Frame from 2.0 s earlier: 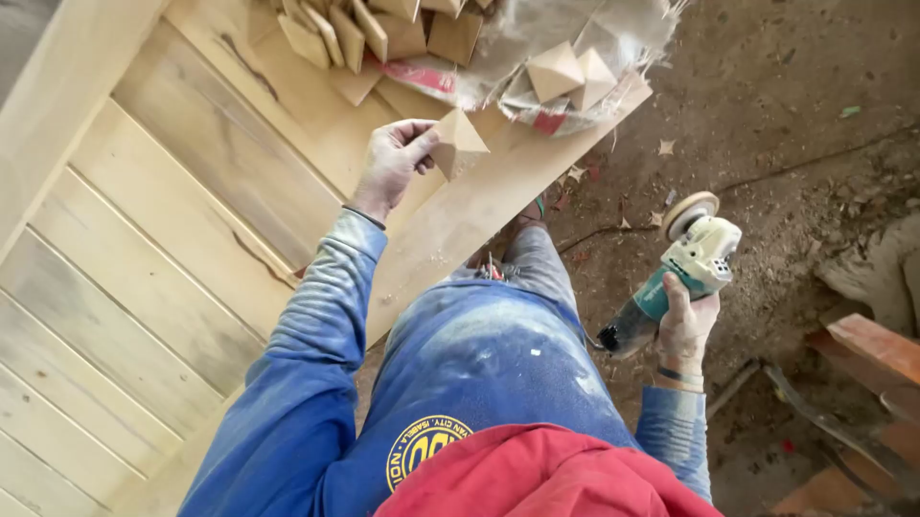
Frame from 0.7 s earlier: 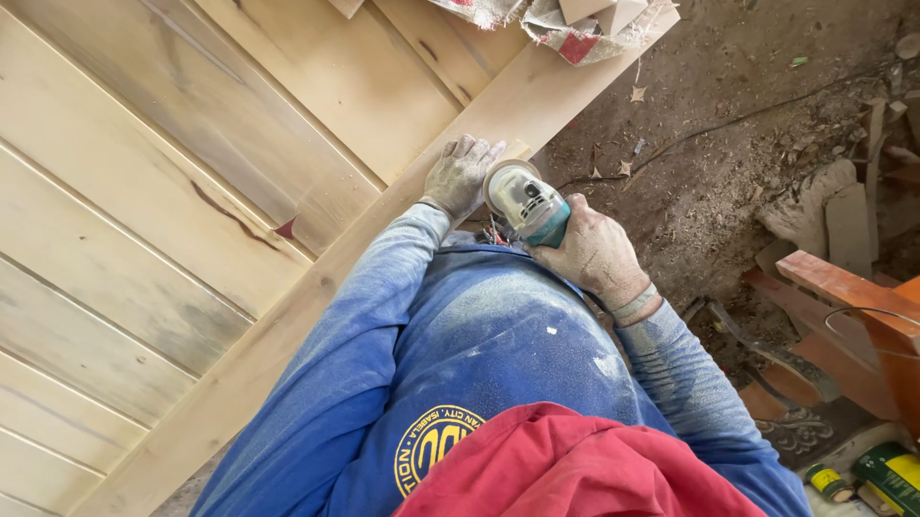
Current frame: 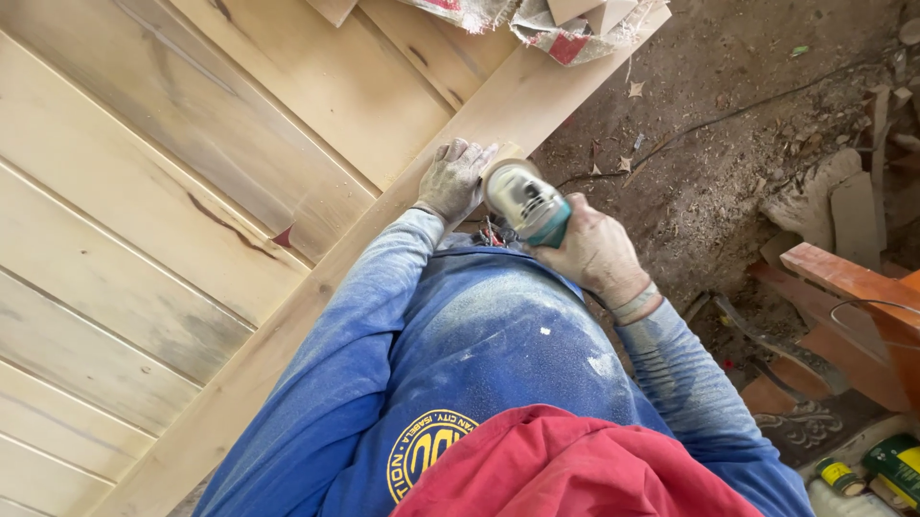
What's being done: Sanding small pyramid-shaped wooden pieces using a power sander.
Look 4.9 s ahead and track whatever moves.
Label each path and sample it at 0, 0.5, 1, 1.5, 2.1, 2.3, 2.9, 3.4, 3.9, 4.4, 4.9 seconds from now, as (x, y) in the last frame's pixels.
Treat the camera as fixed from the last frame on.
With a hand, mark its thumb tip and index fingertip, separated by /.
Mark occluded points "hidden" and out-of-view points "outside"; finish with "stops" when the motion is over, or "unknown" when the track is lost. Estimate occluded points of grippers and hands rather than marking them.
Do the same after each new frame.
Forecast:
teal and white power sander: (532, 207) (576, 178) (592, 192) (510, 198) (540, 177) (516, 192) (557, 166) (545, 169) (630, 193) (650, 203) (658, 212)
small wooden pyramid piece: (502, 155) (500, 161) (491, 155) (494, 143) (485, 151) (498, 139) (493, 145) (490, 144) (470, 148) (466, 151) (456, 148)
left hand: (488, 181)/(495, 142) (485, 181)/(495, 144) (494, 171)/(490, 145) (475, 164)/(488, 132) (483, 166)/(487, 130) (477, 160)/(487, 131) (484, 163)/(488, 129) (485, 162)/(488, 129) (471, 165)/(474, 160) (453, 164)/(435, 160) (434, 163)/(423, 171)
right hand: (532, 246)/(567, 211) (563, 220)/(607, 192) (570, 226)/(611, 201) (513, 238)/(547, 203) (526, 217)/(569, 186) (514, 232)/(553, 199) (537, 206)/(583, 174) (537, 213)/(581, 183) (602, 209)/(629, 186) (623, 220)/(647, 198) (631, 229)/(657, 207)

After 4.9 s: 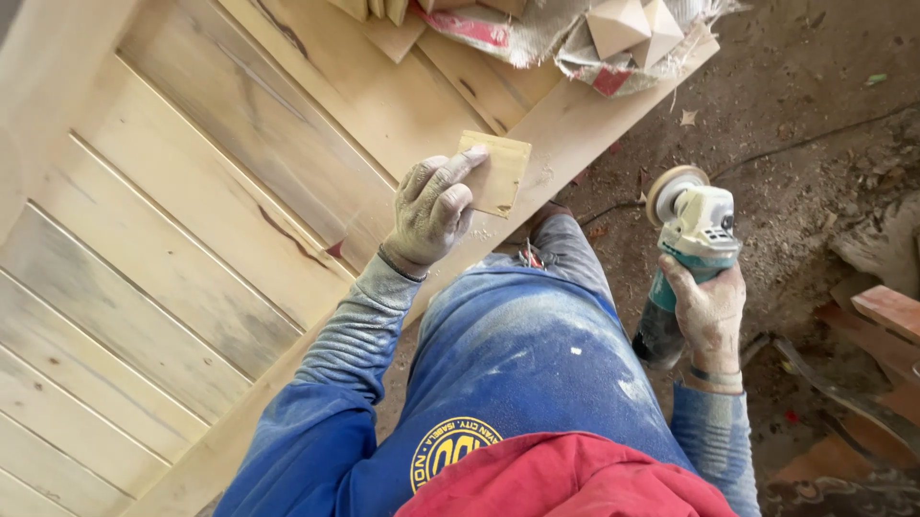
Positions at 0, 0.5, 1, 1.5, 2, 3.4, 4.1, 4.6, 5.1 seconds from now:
teal and white power sander: (694, 244) (692, 256) (691, 260) (657, 234) (545, 224) (574, 185) (552, 198) (602, 178) (595, 203)
small wooden pyramid piece: hidden outside outside (513, 170) (525, 165) (515, 172) (512, 167) (518, 170) (509, 176)
left hand: (470, 185)/(459, 193) outside outside (508, 186)/(496, 170) (505, 183)/(518, 149) (518, 186)/(518, 152) (513, 186)/(517, 153) (521, 186)/(518, 154) (517, 192)/(513, 161)
right hand: (664, 259)/(693, 239) (666, 267)/(690, 253) (663, 271)/(691, 258) (627, 264)/(665, 241) (544, 259)/(582, 229) (567, 228)/(611, 196) (546, 238)/(589, 204) (578, 219)/(626, 196) (572, 235)/(614, 214)

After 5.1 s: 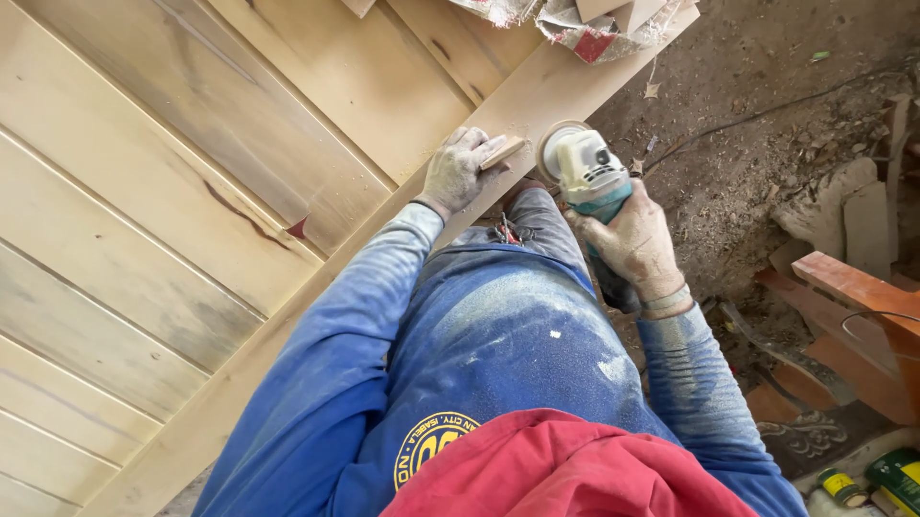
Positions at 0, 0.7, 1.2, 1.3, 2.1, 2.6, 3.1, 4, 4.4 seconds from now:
teal and white power sander: (592, 181) (553, 171) (536, 190) (539, 188) (606, 179) (534, 180) (552, 169) (569, 165) (537, 190)
small wooden pyramid piece: (500, 152) (500, 148) (516, 137) (514, 137) (508, 151) (504, 132) (502, 148) (508, 145) (523, 134)
left hand: (509, 169)/(504, 137) (502, 164)/(508, 127) (494, 161)/(509, 126) (496, 160)/(510, 126) (504, 164)/(508, 138) (496, 155)/(512, 126) stops
right hand: (569, 215)/(611, 192) (545, 214)/(593, 183) (533, 229)/(575, 197) (536, 228)/(578, 196) (580, 212)/(623, 188) (527, 221)/(571, 189) (536, 211)/(583, 185) (550, 207)/(598, 182) (532, 231)/(575, 201)

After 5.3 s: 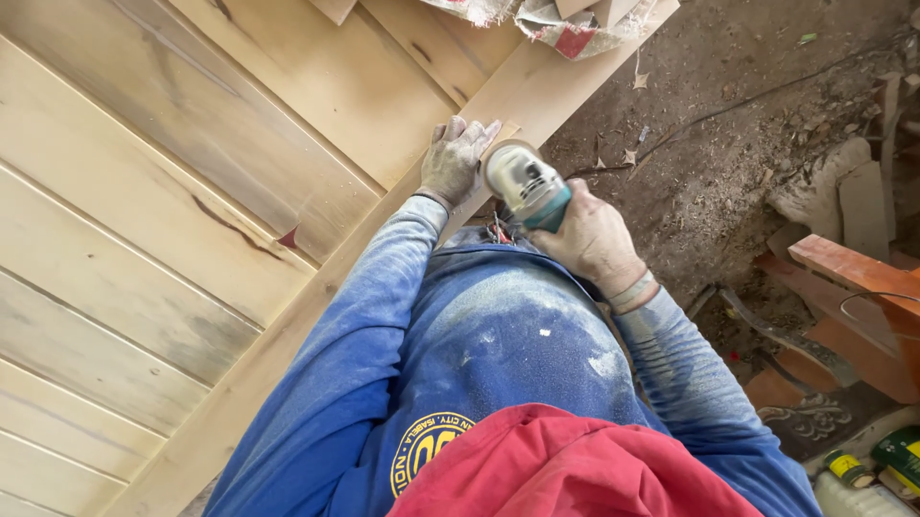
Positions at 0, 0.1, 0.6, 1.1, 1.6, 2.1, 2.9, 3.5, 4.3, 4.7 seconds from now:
teal and white power sander: (529, 190) (520, 194) (577, 156) (592, 174) (524, 182) (571, 158) (519, 185) (637, 176) (635, 236) (629, 264)
small wooden pyramid piece: (505, 134) (505, 134) (500, 142) (494, 145) (503, 131) (497, 144) (504, 132) (489, 150) (523, 195) (476, 144)
left hand: (486, 157)/(497, 122) (485, 156)/(497, 121) (490, 158)/(497, 122) (501, 158)/(499, 132) (487, 156)/(501, 126) (499, 156)/(499, 125) (492, 160)/(503, 126) (493, 178)/(497, 156) (509, 185)/(547, 156) (464, 162)/(465, 118)
right hand: (527, 228)/(568, 198) (521, 234)/(562, 200) (558, 200)/(606, 173) (569, 210)/(611, 188) (518, 226)/(561, 192) (547, 200)/(597, 173) (519, 228)/(562, 196) (604, 203)/(646, 183) (611, 251)/(640, 231) (608, 277)/(630, 264)

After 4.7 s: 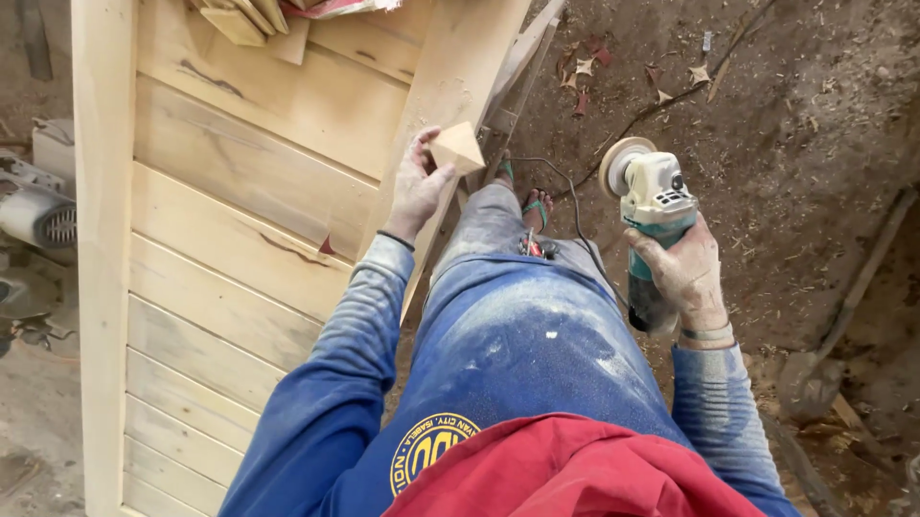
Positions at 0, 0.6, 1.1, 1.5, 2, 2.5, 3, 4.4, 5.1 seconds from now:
teal and white power sander: (655, 213) (595, 198) (493, 164) (502, 168) (510, 165) (524, 150) (520, 161) (521, 146) (535, 141)
small wooden pyramid piece: (457, 148) (446, 139) (449, 137) (461, 133) (466, 131) stops
left hand: (451, 169)/(438, 130) (436, 161)/(421, 115) (432, 157)/(431, 112) (442, 154)/(445, 108) (446, 150)/(452, 104) stops
right hand: (628, 237)/(662, 211) (568, 222)/(604, 194) (483, 199)/(521, 167) (489, 204)/(528, 176) (495, 198)/(535, 172) (504, 186)/(543, 161) (505, 196)/(544, 167) (508, 188)/(543, 154) (519, 185)/(559, 153)

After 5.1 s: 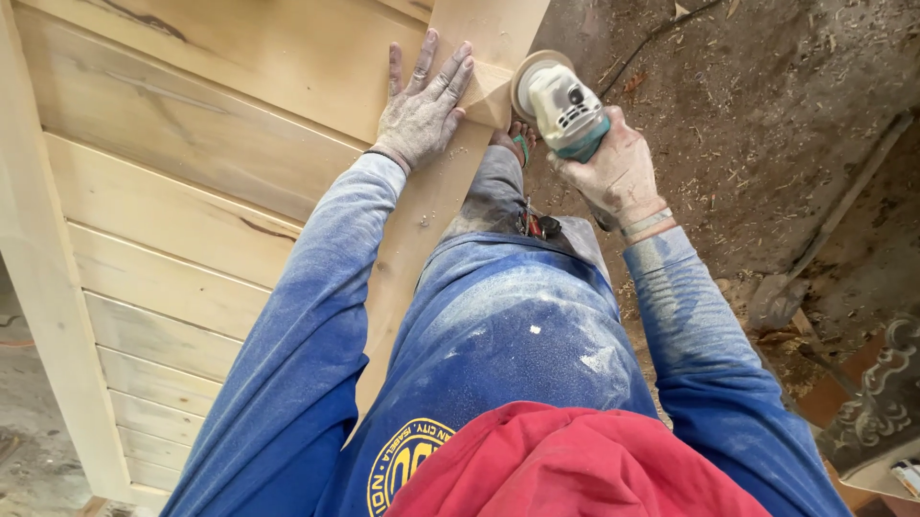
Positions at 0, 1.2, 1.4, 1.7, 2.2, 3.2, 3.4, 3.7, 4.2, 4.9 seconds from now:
teal and white power sander: (566, 113) (537, 152) (547, 161) (553, 124) (550, 158) (549, 134) (535, 132) (530, 123) (537, 126) (544, 138)
small wooden pyramid piece: (487, 93) (490, 88) (490, 88) (489, 87) (492, 89) (484, 102) (475, 101) (471, 103) (476, 102) (479, 102)
right hand: (548, 165)/(592, 126) (529, 192)/(570, 154) (538, 200)/(580, 165) (539, 171)/(582, 140) (541, 198)/(584, 167) (532, 177)/(577, 146) (528, 176)/(571, 140) (524, 169)/(568, 134) (527, 173)/(570, 139) (532, 180)/(572, 147)

